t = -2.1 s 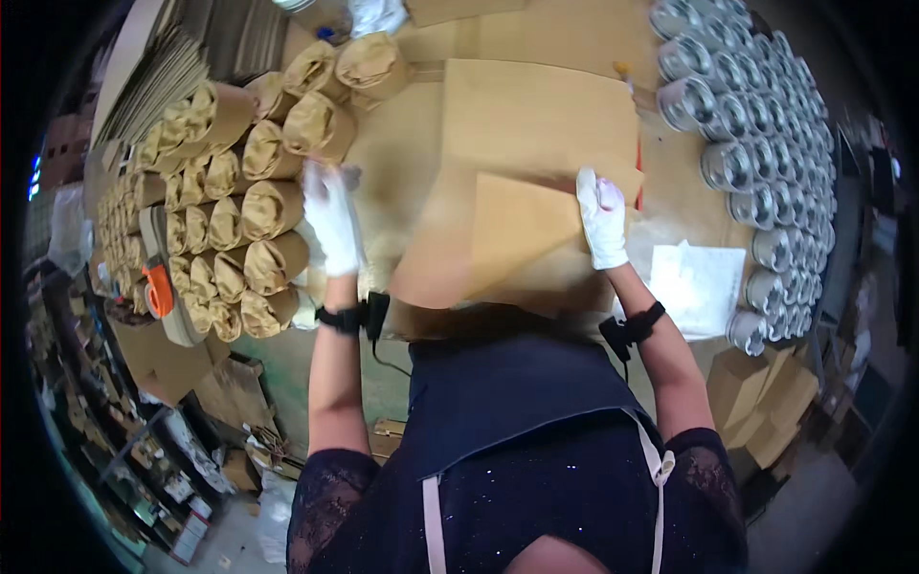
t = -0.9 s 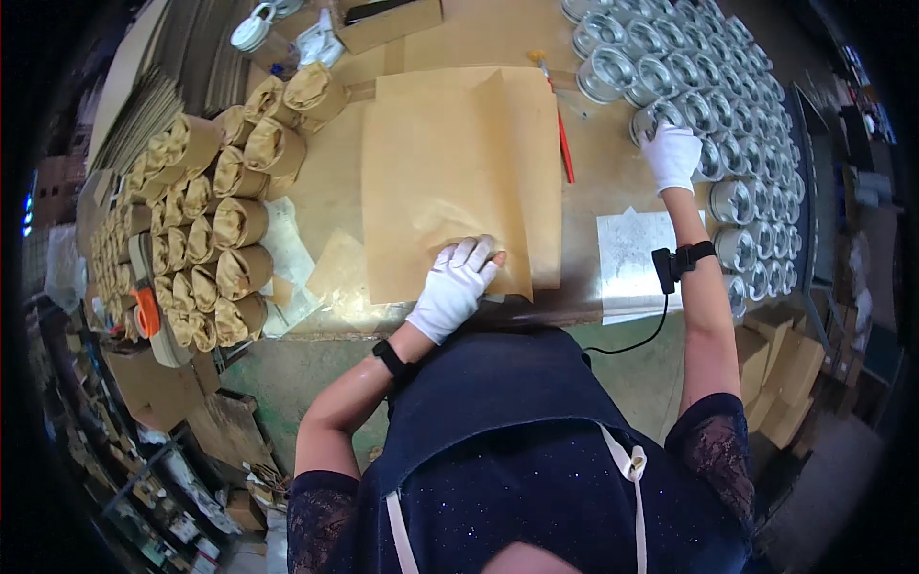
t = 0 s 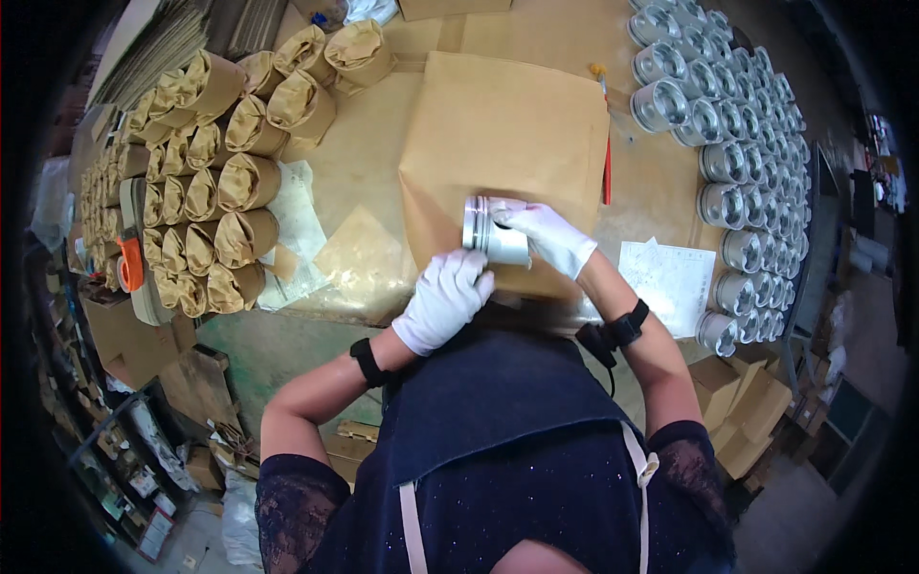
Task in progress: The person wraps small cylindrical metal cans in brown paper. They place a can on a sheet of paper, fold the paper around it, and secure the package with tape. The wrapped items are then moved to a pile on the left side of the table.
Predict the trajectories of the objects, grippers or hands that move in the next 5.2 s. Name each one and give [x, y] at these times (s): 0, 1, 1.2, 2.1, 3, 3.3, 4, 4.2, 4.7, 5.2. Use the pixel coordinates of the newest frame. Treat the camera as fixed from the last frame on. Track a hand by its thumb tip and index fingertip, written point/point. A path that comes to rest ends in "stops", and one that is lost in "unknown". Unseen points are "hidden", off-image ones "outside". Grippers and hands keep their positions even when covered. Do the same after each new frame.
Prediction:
silver metal can: [495, 231] [552, 240] [557, 241] [557, 198] [597, 136] [563, 128] [250, 58] [278, 26] stops
silver metal can: [659, 105] [659, 105] [659, 105] [659, 105] [659, 105] [659, 105] [659, 105] [659, 105] [668, 106] [633, 180]
brown paper sheet: [498, 179] [536, 207] [533, 209] [548, 200] [581, 143] [551, 135] [249, 59] [275, 35] hidden hidden
left hand: [483, 279]/[483, 267] [509, 290]/[514, 265] [508, 292]/[521, 272] [542, 228]/[555, 177] [560, 139]/[539, 133] [537, 147]/[509, 120] [225, 78]/[218, 70] [362, 105]/[364, 83] [492, 299]/[517, 272] [519, 283]/[542, 272]
right hand: [498, 212]/[484, 208] [557, 226]/[547, 232] [561, 225]/[547, 234] [549, 231]/[557, 189] [575, 186]/[594, 131] [577, 162]/[578, 142] [532, 204]/[519, 190] [535, 202]/[524, 188] [639, 111]/[657, 120] [637, 170]/[624, 171]

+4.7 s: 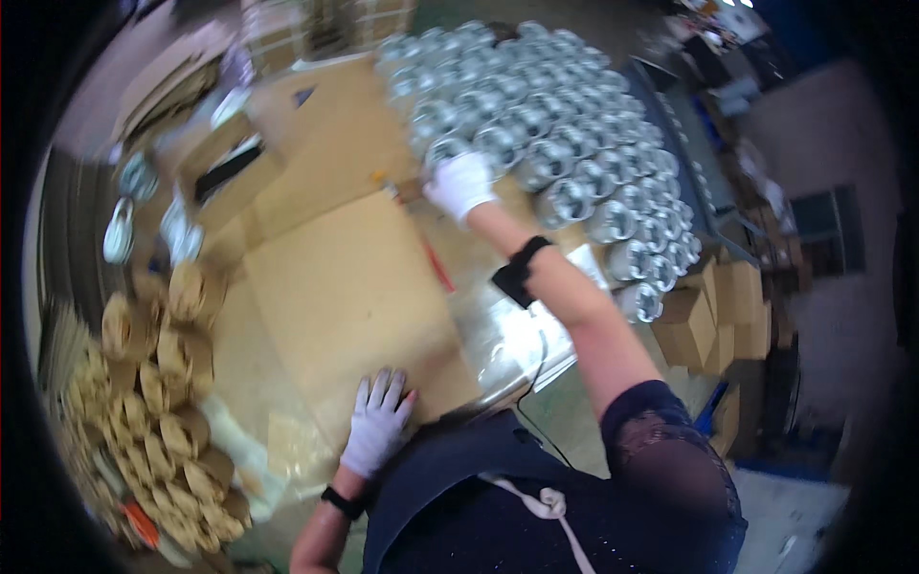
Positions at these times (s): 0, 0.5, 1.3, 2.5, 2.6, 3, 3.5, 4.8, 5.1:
silver metal can: [448, 158] [444, 267] [349, 314] [333, 274] [304, 293] [200, 363] [209, 345] stops
silver metal can: [564, 202] [564, 202] [564, 202] [564, 202] [564, 202] [564, 202] [549, 200] [352, 278] [351, 275]
brown paper sheet: [359, 309] [347, 331] [344, 318] [334, 273] [305, 293] [200, 362] [211, 343] hidden hidden
brown paper sheet: hidden hidden hidden [346, 333] [346, 333] [346, 333] [346, 333] [349, 282] [353, 274]
left hand: [413, 424]/[415, 393] [423, 400]/[435, 379] [370, 321]/[349, 289] [328, 274]/[289, 281] [320, 293]/[272, 296] [209, 360]/[219, 362] [413, 420]/[421, 390] [352, 288]/[326, 258] [312, 268]/[301, 251]
right hand: [426, 183]/[447, 177] [440, 258]/[437, 258] [382, 338]/[360, 281] [377, 277]/[373, 247] [340, 332]/[319, 292] [377, 319]/[362, 311] [538, 213]/[559, 205] [376, 297]/[359, 235] [367, 302]/[365, 239]

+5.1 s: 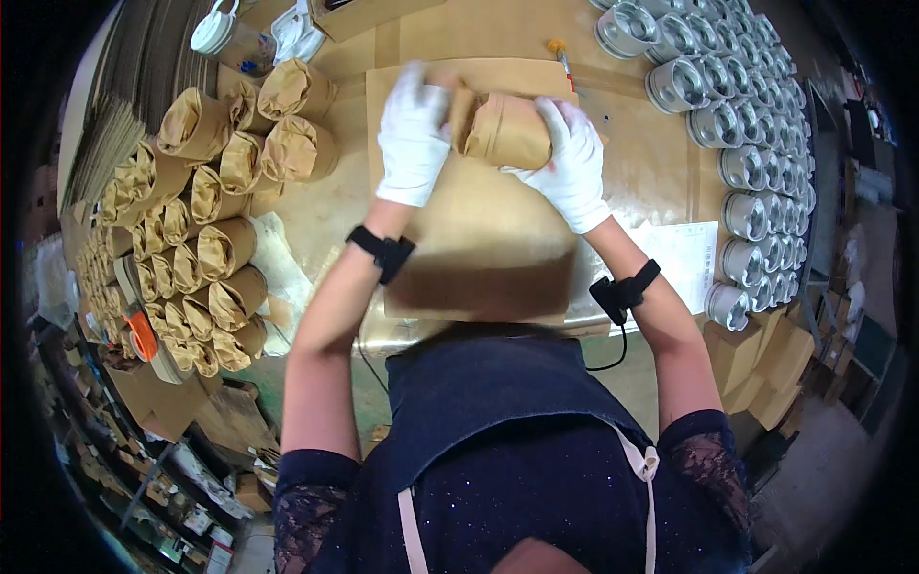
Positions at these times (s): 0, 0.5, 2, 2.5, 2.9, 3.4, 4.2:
silver metal can: [508, 131] [496, 142] [257, 224] stops
silver metal can: [675, 85] [675, 85] [672, 84] [516, 216] [487, 163] [508, 115] [501, 104]
brown paper sheet: [508, 131] [499, 140] [259, 224] hidden hidden hidden hidden
brown paper sheet: [478, 204] [478, 204] [478, 204] [467, 191] [463, 175] [499, 113] [512, 98]
left hand: [456, 107]/[449, 85] [492, 133]/[447, 109] [467, 291]/[483, 258] [480, 285]/[490, 268] [464, 154]/[464, 146] [492, 128]/[481, 83] [468, 89]/[450, 86]
right hand: [505, 167]/[537, 101] [535, 149]/[542, 119] [651, 82]/[677, 91] [528, 184]/[520, 182] [505, 162]/[525, 123] [516, 157]/[527, 86] [540, 134]/[546, 91]

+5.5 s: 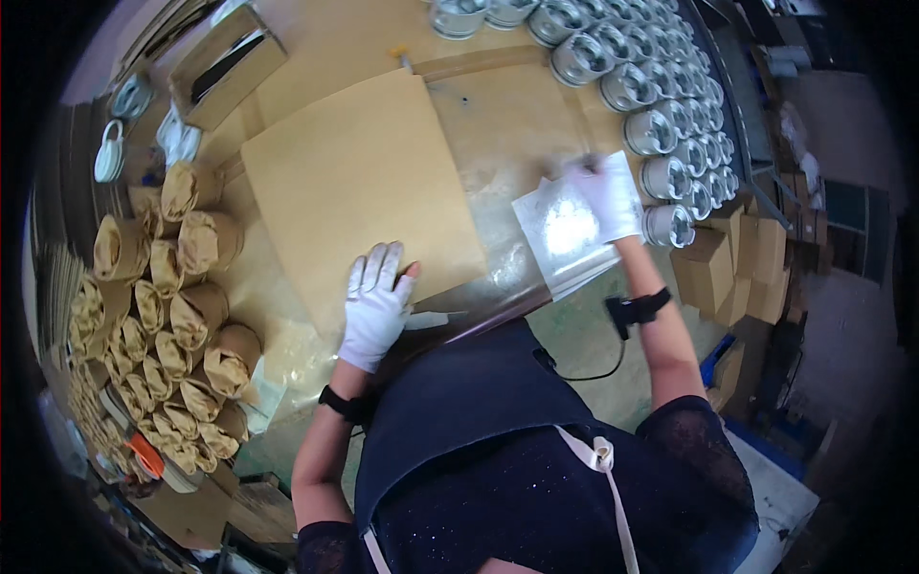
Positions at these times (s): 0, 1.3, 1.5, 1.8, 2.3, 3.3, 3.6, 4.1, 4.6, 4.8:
silver metal can: [650, 131] [345, 173] [377, 194] [355, 133] [378, 132] [146, 218] [151, 203] stops
brown paper sheet: [365, 194] [344, 173] [377, 194] [356, 134] [379, 133] [148, 216] [151, 207] hidden hidden hidden
brown paper sheet: hidden hidden hidden [352, 203] [352, 203] [315, 211] [333, 211] [343, 213] [348, 207] [359, 206]
left hand: [410, 305]/[417, 266] [349, 158]/[333, 126] [379, 213]/[360, 155] [340, 163]/[318, 126] [358, 130]/[329, 131] [134, 210]/[142, 211] [335, 298]/[313, 251] [369, 311]/[354, 276] [363, 276]/[359, 253] [404, 284]/[406, 263]
right hand: [565, 167]/[578, 168] [370, 190]/[366, 139] [401, 207]/[385, 156] [371, 157]/[369, 89] [406, 143]/[399, 97] [388, 187]/[380, 173] [388, 192]/[379, 183] [425, 224]/[426, 229] [453, 197]/[454, 209] [636, 181]/[644, 194]

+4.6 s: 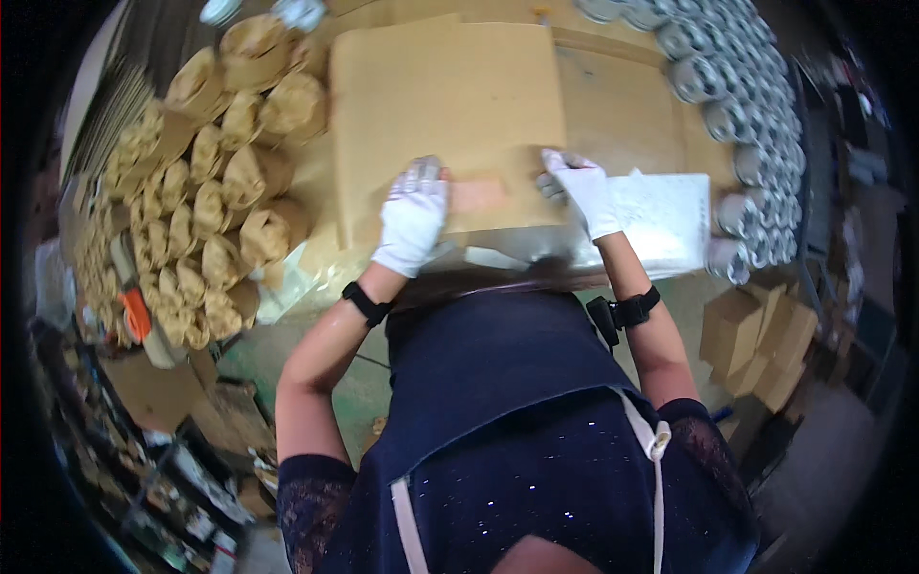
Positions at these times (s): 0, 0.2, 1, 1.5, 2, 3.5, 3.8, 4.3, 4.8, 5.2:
silver metal can: [728, 260] [736, 256] [478, 176] [457, 96] [477, 62] [135, 222] [133, 219] [122, 222] stops
silver metal can: [695, 77] [695, 77] [695, 77] [695, 77] [695, 77] [695, 77] [695, 77] [695, 77] [646, 80] [490, 156]
brown paper sheet: [448, 126] [462, 128] [461, 134] [449, 96] [478, 57] [125, 226] [128, 220] [124, 207] hidden hidden
left hand: [440, 197]/[444, 173] [478, 217]/[487, 198] [449, 245]/[452, 226] [470, 109]/[464, 69] [450, 87]/[438, 53] [117, 243]/[131, 218] [111, 244]/[124, 239] [482, 228]/[494, 201] [482, 230]/[494, 208] [510, 217]/[519, 202]
right hand: [552, 151]/[546, 164] [714, 199]/[716, 216] [481, 156]/[466, 157] [481, 132]/[481, 79] [479, 93]/[505, 32] [513, 135]/[497, 123] [503, 136]/[483, 126] [621, 66]/[630, 65] [636, 79]/[651, 76] [485, 146]/[479, 142]

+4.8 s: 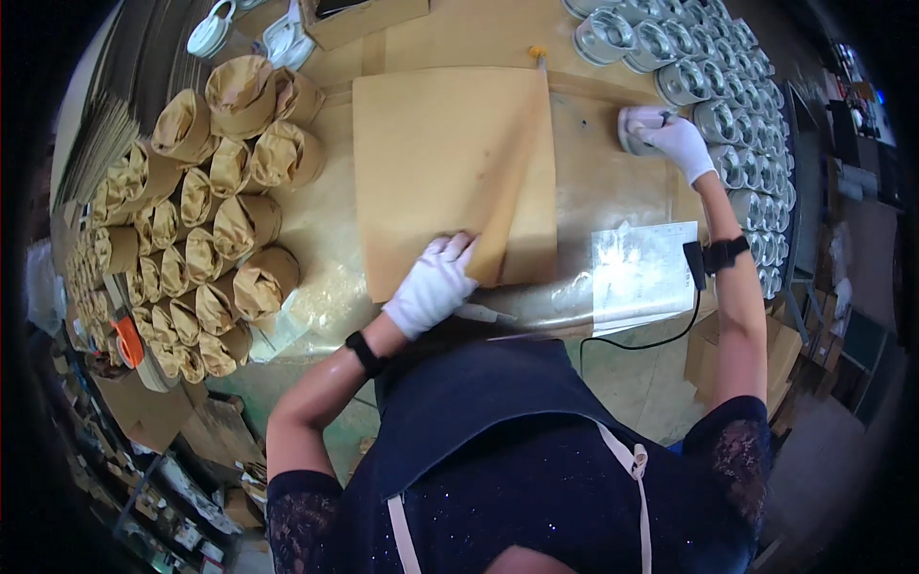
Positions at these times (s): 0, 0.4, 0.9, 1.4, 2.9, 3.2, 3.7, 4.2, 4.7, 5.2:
silver metal can: [645, 131] [483, 224] [479, 162] [487, 137] [244, 229] [136, 236] [129, 242] stops
silver metal can: [605, 36] [605, 36] [605, 36] [605, 36] [605, 36] [605, 36] [605, 36] [604, 43] [618, 204] [540, 210]
silver metal can: [650, 46] [650, 46] [650, 46] [650, 46] [650, 46] [650, 46] [650, 46] [647, 40] [665, 191] [654, 195]
brown paper sheet: [454, 178] [454, 173] [463, 172] [479, 139] [234, 233] [133, 239] [129, 235] hidden hidden hidden
brown paper sheet: hidden hidden hidden [423, 188] [423, 188] [423, 188] [423, 188] [454, 151] [469, 180] [444, 196]
left hand: [471, 284]/[484, 263] [499, 274]/[509, 259] [447, 166]/[446, 141] [468, 152]/[461, 104] [213, 241]/[217, 211] [118, 253]/[136, 244] [470, 282]/[487, 256] [471, 283]/[489, 261] [495, 273]/[508, 256] [475, 284]/[486, 261]
right hand: [635, 130]/[650, 124] [479, 214]/[472, 204] [479, 172]/[488, 124] [503, 171]/[502, 105] [502, 176]/[489, 161] [515, 182]/[496, 172] [548, 120]/[550, 106] [616, 39]/[630, 29] [635, 198]/[646, 182] [531, 210]/[533, 203]

